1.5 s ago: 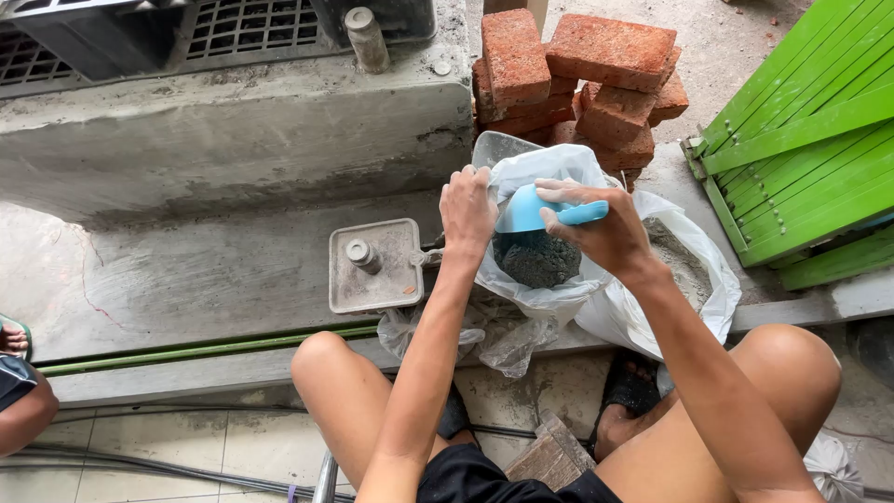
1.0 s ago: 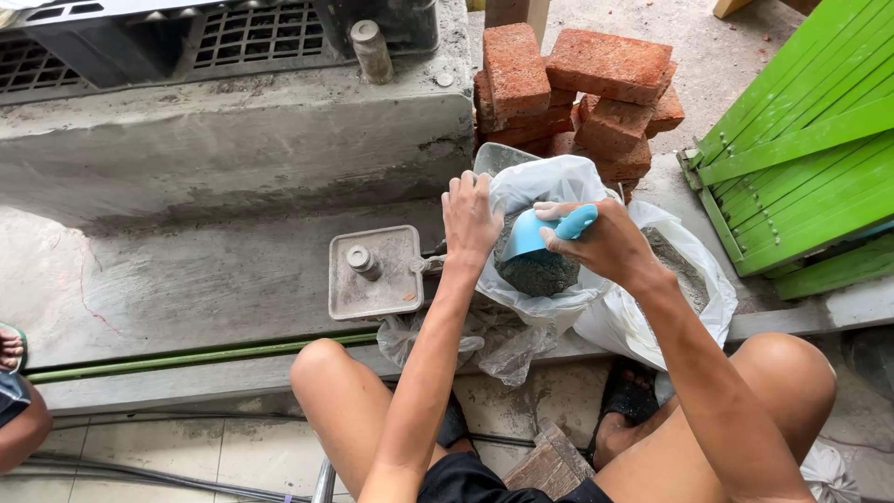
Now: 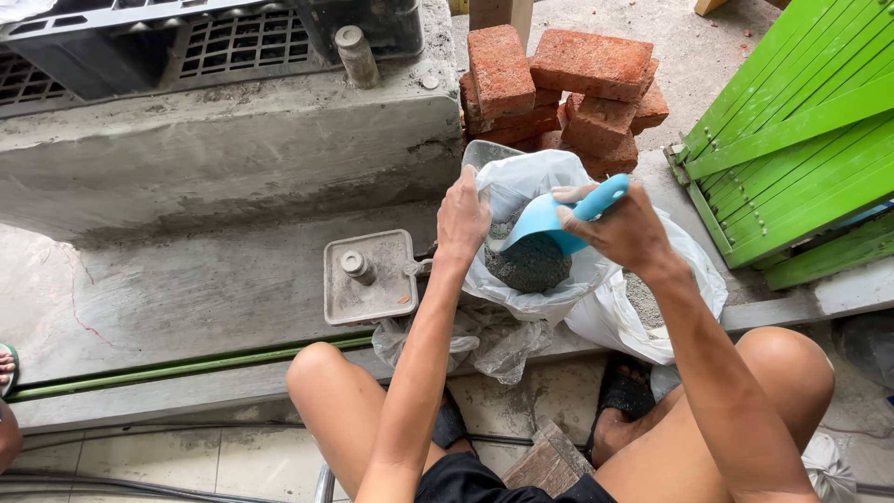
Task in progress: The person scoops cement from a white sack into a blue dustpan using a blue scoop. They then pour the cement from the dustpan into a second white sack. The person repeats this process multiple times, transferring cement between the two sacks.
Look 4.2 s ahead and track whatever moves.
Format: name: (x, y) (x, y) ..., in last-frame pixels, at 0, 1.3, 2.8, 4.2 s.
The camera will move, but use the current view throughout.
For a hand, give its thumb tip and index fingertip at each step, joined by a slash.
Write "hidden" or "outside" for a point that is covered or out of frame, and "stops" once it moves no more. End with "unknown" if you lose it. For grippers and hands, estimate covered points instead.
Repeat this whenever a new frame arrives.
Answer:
blue plastic scoop: (553, 221) (577, 233) (555, 227) (581, 199)
left hand: (485, 194)/(475, 180) (478, 239)/(477, 238) (487, 237)/(486, 234) (481, 213)/(475, 218)
right hand: (549, 207)/(560, 198) (584, 217)/(635, 234) (560, 199)/(585, 210) (602, 181)/(609, 201)

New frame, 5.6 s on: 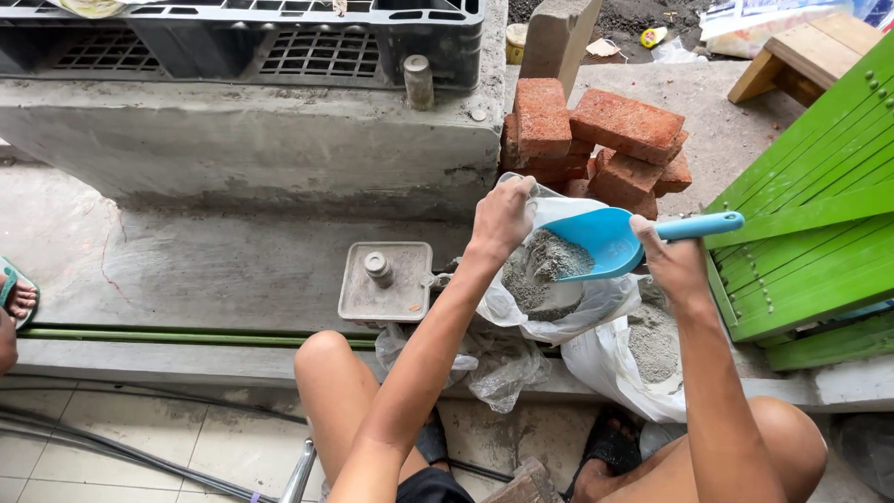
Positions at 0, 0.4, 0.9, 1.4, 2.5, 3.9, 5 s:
blue plastic scoop: (612, 240) (620, 239) (628, 240) (636, 240) (629, 244) (607, 252) (566, 268)
left hand: (532, 207)/(535, 198) (525, 208)/(522, 208) (533, 216)/(523, 202) (531, 210)/(524, 212) (528, 219)/(526, 203) (516, 215)/(521, 215) (502, 264)/(491, 256)
right hand: (631, 223)/(638, 245) (647, 219)/(656, 237) (654, 219)/(666, 243) (666, 218)/(668, 235) (656, 221)/(661, 234) (621, 233)/(641, 240) (580, 253)/(588, 253)

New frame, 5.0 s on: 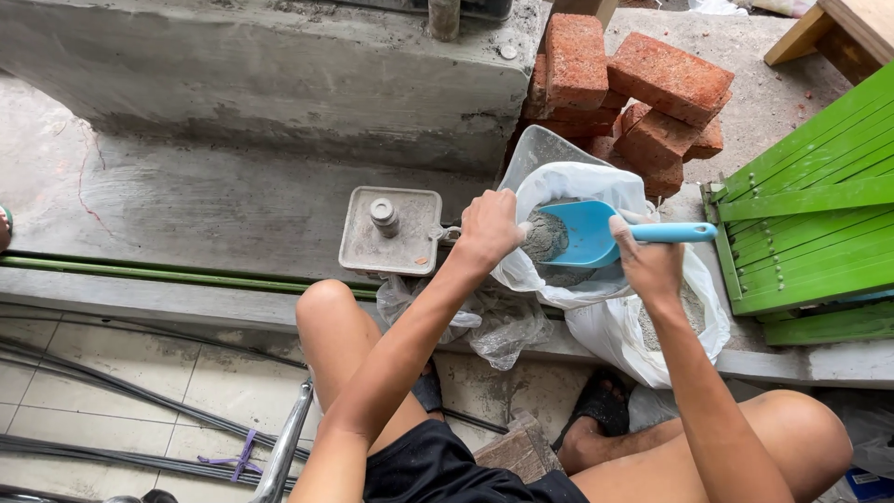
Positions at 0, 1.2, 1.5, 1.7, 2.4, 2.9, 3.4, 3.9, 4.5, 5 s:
blue plastic scoop: (590, 233) (594, 236) (599, 230) (602, 228) (658, 222) (678, 224) (713, 240) (743, 272) (770, 331) (728, 326)
white plastic bag of cement: (570, 235) (584, 224) (586, 223) (578, 234) (563, 238) (571, 232) (571, 223) (560, 232) stops
left hand: (519, 224)/(508, 214) (556, 224)/(558, 216) (543, 222)/(550, 212) (534, 200)/(529, 207) (523, 197)/(510, 199) (528, 188)/(522, 171) (627, 295)/(611, 270) (632, 314)/(632, 318) (632, 358)/(631, 356) (641, 362)/(643, 361)
right hand: (608, 218)/(614, 219) (606, 224)/(608, 217) (621, 218)/(623, 213) (635, 215)/(630, 217) (701, 218)/(701, 211) (727, 210)/(736, 218) (765, 231)/(770, 242) (795, 271)/(794, 289) (824, 330)/(817, 349) (735, 306)/(742, 330)

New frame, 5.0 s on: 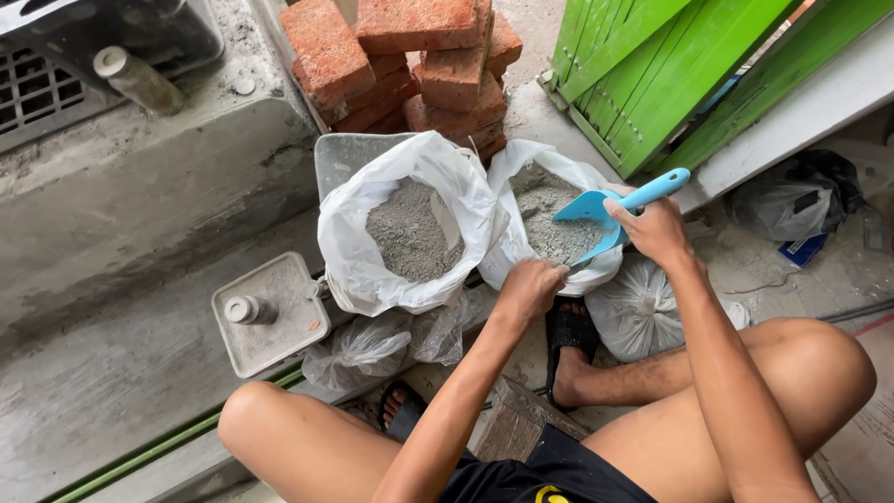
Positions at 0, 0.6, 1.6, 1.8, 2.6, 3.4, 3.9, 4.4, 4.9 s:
blue plastic scoop: (602, 215) (584, 211) (409, 214) (401, 231) (440, 219) (406, 228) (425, 212) (456, 187) (443, 219)
white plastic bag of cement: (409, 226) (409, 226) (410, 234) (416, 224) (416, 229) (424, 226) (417, 236) (400, 247) (426, 213)
left hand: (561, 283)/(562, 281) (576, 261)/(578, 251) (334, 210)/(330, 200) (377, 207)/(345, 182) (356, 222)/(353, 219) (367, 219)/(372, 218) (364, 216)/(372, 210) (334, 224)/(322, 220) (374, 222)/(375, 206)
right hand: (595, 196)/(617, 210) (576, 221)/(570, 183) (412, 237)/(389, 209) (406, 254)/(386, 228) (442, 194)/(458, 170) (413, 213)/(419, 200) (433, 202)/(453, 175) (484, 166)/(503, 168) (441, 200)/(446, 171)

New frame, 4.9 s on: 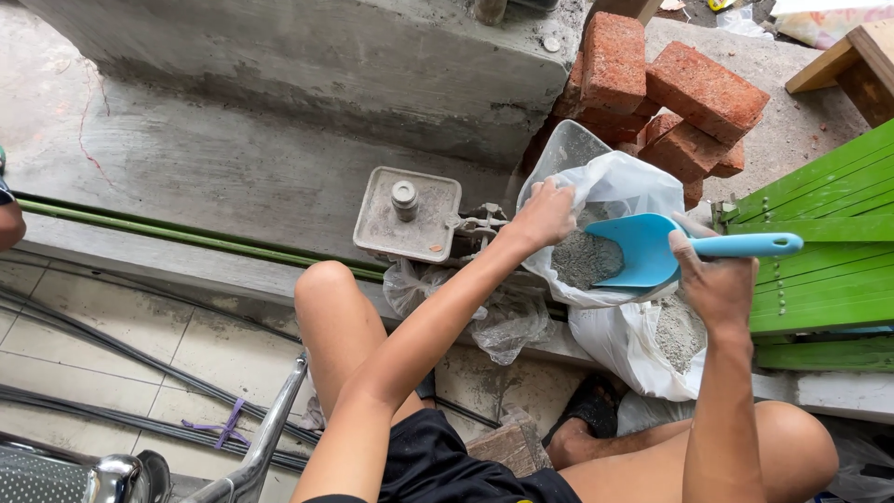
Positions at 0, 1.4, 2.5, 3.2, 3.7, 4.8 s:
blue plastic scoop: (651, 249) (653, 233) (651, 252) (632, 253) (639, 248) (687, 253)
left hand: (569, 210)/(572, 200) (566, 226)/(560, 195) (581, 204)/(589, 205) (595, 206)/(583, 197) (603, 195)/(585, 186) (565, 185)/(556, 145)
right hand: (674, 234)/(680, 217) (662, 227)/(667, 203) (672, 239)/(681, 228) (647, 243)/(658, 233) (672, 231)/(677, 229) (742, 258)/(742, 265)

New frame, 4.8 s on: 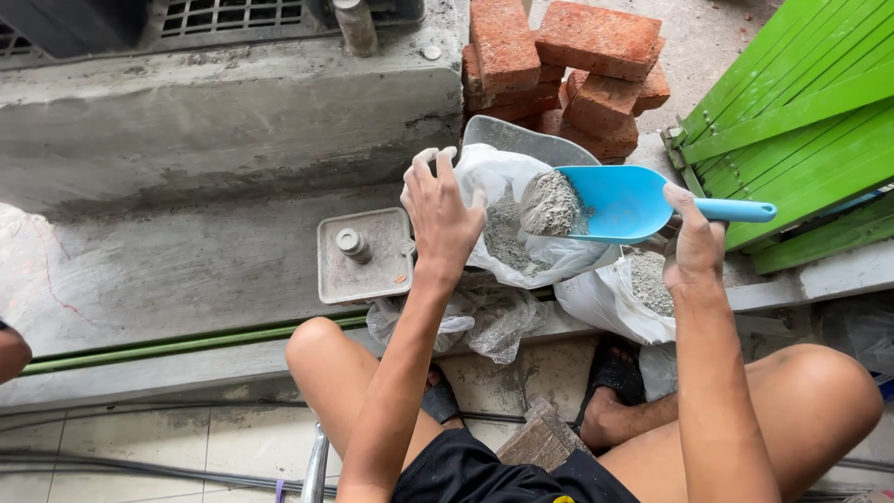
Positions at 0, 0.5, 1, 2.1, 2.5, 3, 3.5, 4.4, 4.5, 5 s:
blue plastic scoop: (629, 203) (647, 205) (714, 236) (725, 283) (696, 282) (728, 262) (731, 234) (576, 211) (589, 205) (539, 216)
left hand: (474, 190)/(452, 156) (506, 196)/(507, 148) (637, 314)/(642, 300) (636, 326)/(633, 328) (644, 327)/(647, 324) (563, 211)/(570, 197) (559, 178)/(553, 193) (540, 164)/(563, 150) (548, 193)/(541, 141) (490, 162)/(506, 139)
right hand: (678, 191)/(684, 196) (692, 194)/(695, 194) (771, 226)/(758, 239) (725, 279)/(735, 266) (687, 284)/(698, 269) (722, 264)/(732, 244) (747, 235)/(765, 212) (561, 223)/(561, 199) (575, 217)/(575, 193) (533, 239)/(519, 223)

